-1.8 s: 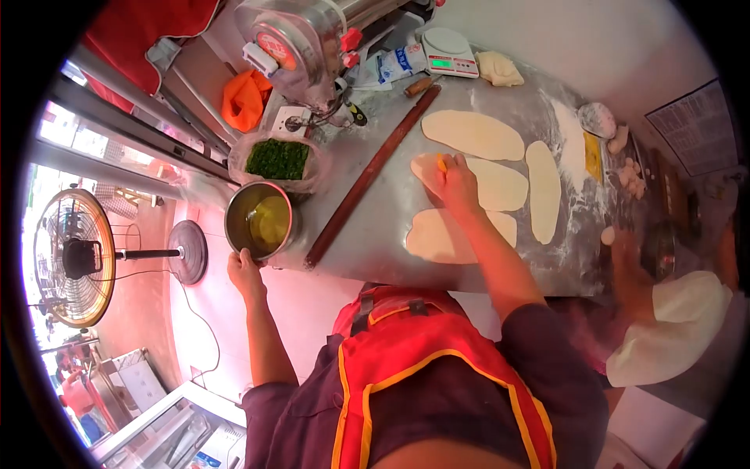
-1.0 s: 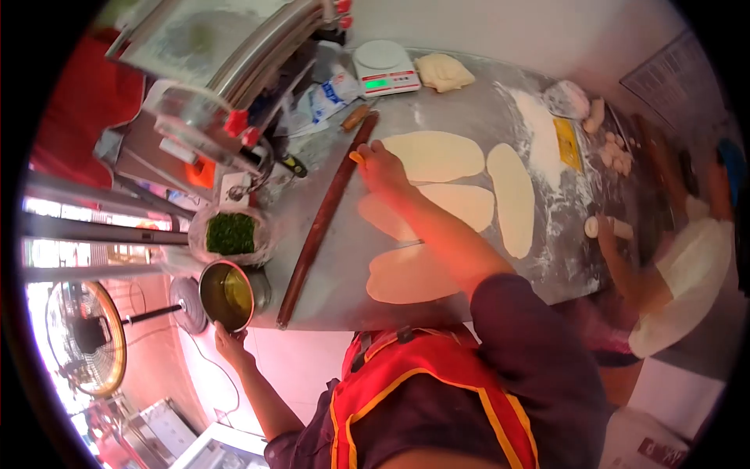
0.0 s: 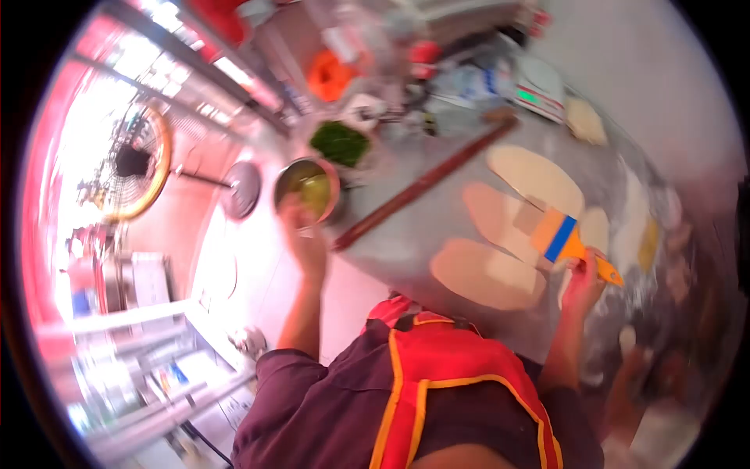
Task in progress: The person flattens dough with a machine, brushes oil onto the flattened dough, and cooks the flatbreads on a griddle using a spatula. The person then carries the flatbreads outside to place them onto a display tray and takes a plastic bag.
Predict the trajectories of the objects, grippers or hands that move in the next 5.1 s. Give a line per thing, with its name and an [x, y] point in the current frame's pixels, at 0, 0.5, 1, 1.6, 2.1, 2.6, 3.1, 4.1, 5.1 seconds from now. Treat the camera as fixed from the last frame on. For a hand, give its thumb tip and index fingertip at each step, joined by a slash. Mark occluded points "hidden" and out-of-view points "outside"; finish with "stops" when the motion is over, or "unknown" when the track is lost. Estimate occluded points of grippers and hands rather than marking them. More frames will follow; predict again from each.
orange pastry brush with blue band: [565, 240] [317, 194] [317, 193] [317, 193] hidden hidden hidden hidden hidden
metal spatula tongs: hidden hidden hidden hidden hidden hidden hidden [101, 284] [109, 213]
left hand: [309, 213]/[302, 206] [319, 277]/[315, 269] [305, 316]/[301, 311] [245, 366]/[250, 368] [160, 302]/[163, 302] [162, 305]/[164, 305] [106, 241]/[108, 241] [109, 250]/[111, 253] [111, 250]/[112, 252]
right hand: [589, 251]/[587, 247] [317, 182]/[319, 181] [391, 228]/[392, 218] [236, 286]/[236, 277] [230, 237]/[233, 231] [158, 236]/[160, 233] [148, 204]/[149, 203] [101, 266]/[100, 268] [114, 206]/[115, 205]

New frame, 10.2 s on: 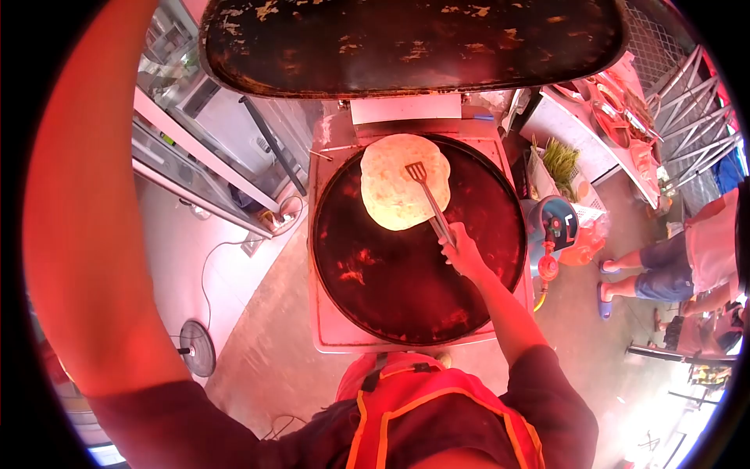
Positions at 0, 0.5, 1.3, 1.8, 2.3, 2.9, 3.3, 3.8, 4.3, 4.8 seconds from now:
round metal griddle lid: hidden outside [605, 90] hidden hidden hidden hidden hidden hidden hidden
metal spatula tongs: hidden [422, 203] [600, 434] outside outside hidden hidden hidden hidden hidden
stack of cooked flatbreads: [410, 182] [412, 179] [616, 415] [630, 468] outside hidden hidden hidden hidden hidden

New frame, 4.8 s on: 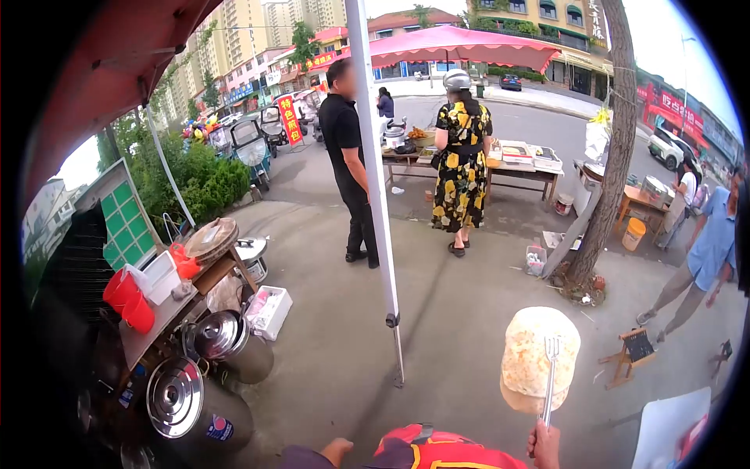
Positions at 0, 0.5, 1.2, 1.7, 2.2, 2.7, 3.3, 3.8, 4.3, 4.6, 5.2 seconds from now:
metal spatula tongs: [548, 385] [545, 237] [525, 184] [533, 170] [531, 162] [524, 158] [520, 157] [514, 155] [509, 154] [509, 152] [512, 148]
stack of cooked flatbreads: [539, 359] [533, 258] [527, 212] [530, 198] [530, 185] [515, 182] [512, 182] [508, 180] [505, 177] [505, 175] [511, 170]
left hand: [353, 442]/[352, 446] [461, 217]/[462, 217] [464, 209]/[460, 212] [477, 223]/[476, 228] [486, 210]/[483, 215] [494, 214]/[494, 220] [495, 210]/[494, 214] unknown
right hand: [543, 419]/[535, 433] [549, 254]/[550, 265] [527, 193]/[527, 200] [535, 176]/[536, 179] [532, 169]/[535, 173] [528, 164]/[530, 168] [526, 163]/[528, 166] unknown

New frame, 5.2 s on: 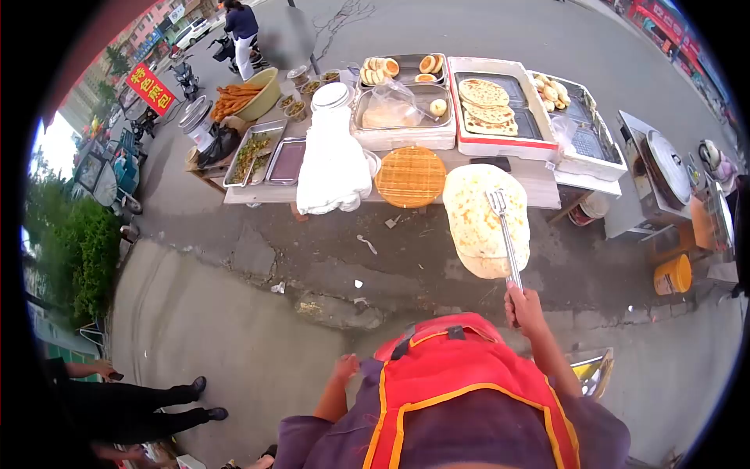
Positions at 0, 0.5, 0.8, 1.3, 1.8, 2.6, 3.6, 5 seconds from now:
metal spatula tongs: [507, 240] [514, 94] [520, 109] [532, 128] [539, 122] hidden hidden hidden
stack of cooked flatbreads: [486, 219] [493, 103] [484, 101] [484, 101] [484, 101] [484, 101] hidden hidden
left hand: [357, 353]/[357, 357] [379, 290]/[382, 292] [414, 231]/[416, 235] [421, 225]/[419, 231] [416, 247]/[412, 254] [421, 273]/[420, 280] [446, 410]/[455, 405] [452, 383]/[460, 379]
right hand: [512, 279]/[511, 297] [517, 115]/[517, 129] [520, 116]/[519, 127] [533, 140]/[530, 152] [538, 140]/[538, 149] [482, 123]/[482, 123] [373, 189]/[373, 178] [400, 147]/[404, 134]

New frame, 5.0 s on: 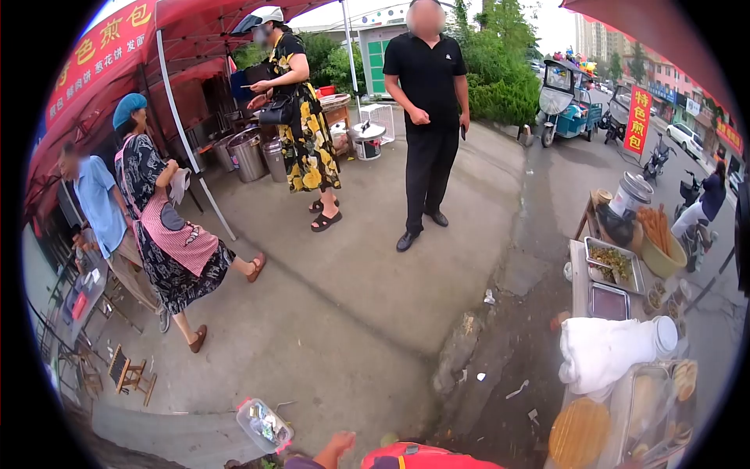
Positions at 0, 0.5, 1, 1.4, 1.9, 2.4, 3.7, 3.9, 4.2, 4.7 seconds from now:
metal spatula tongs: hidden [637, 383] [434, 374] [405, 336] [381, 182] [383, 164] [332, 193] [359, 200] [350, 233] [267, 210]
left hand: [354, 433]/[354, 441] [344, 436]/[347, 443] outside [315, 451]/[314, 450] [284, 326]/[279, 329] [259, 246]/[239, 235] [202, 242]/[193, 241] [193, 229]/[186, 230] [202, 226]/[196, 226] [191, 275]/[192, 282]
right hand: [618, 418]/[629, 419] [612, 412]/[626, 411] [449, 401]/[456, 387] [415, 353]/[423, 346] [392, 205]/[399, 191] [390, 185]/[400, 177] [327, 200]/[327, 208] [352, 207]/[351, 214] [340, 242]/[341, 243] [264, 213]/[272, 216]

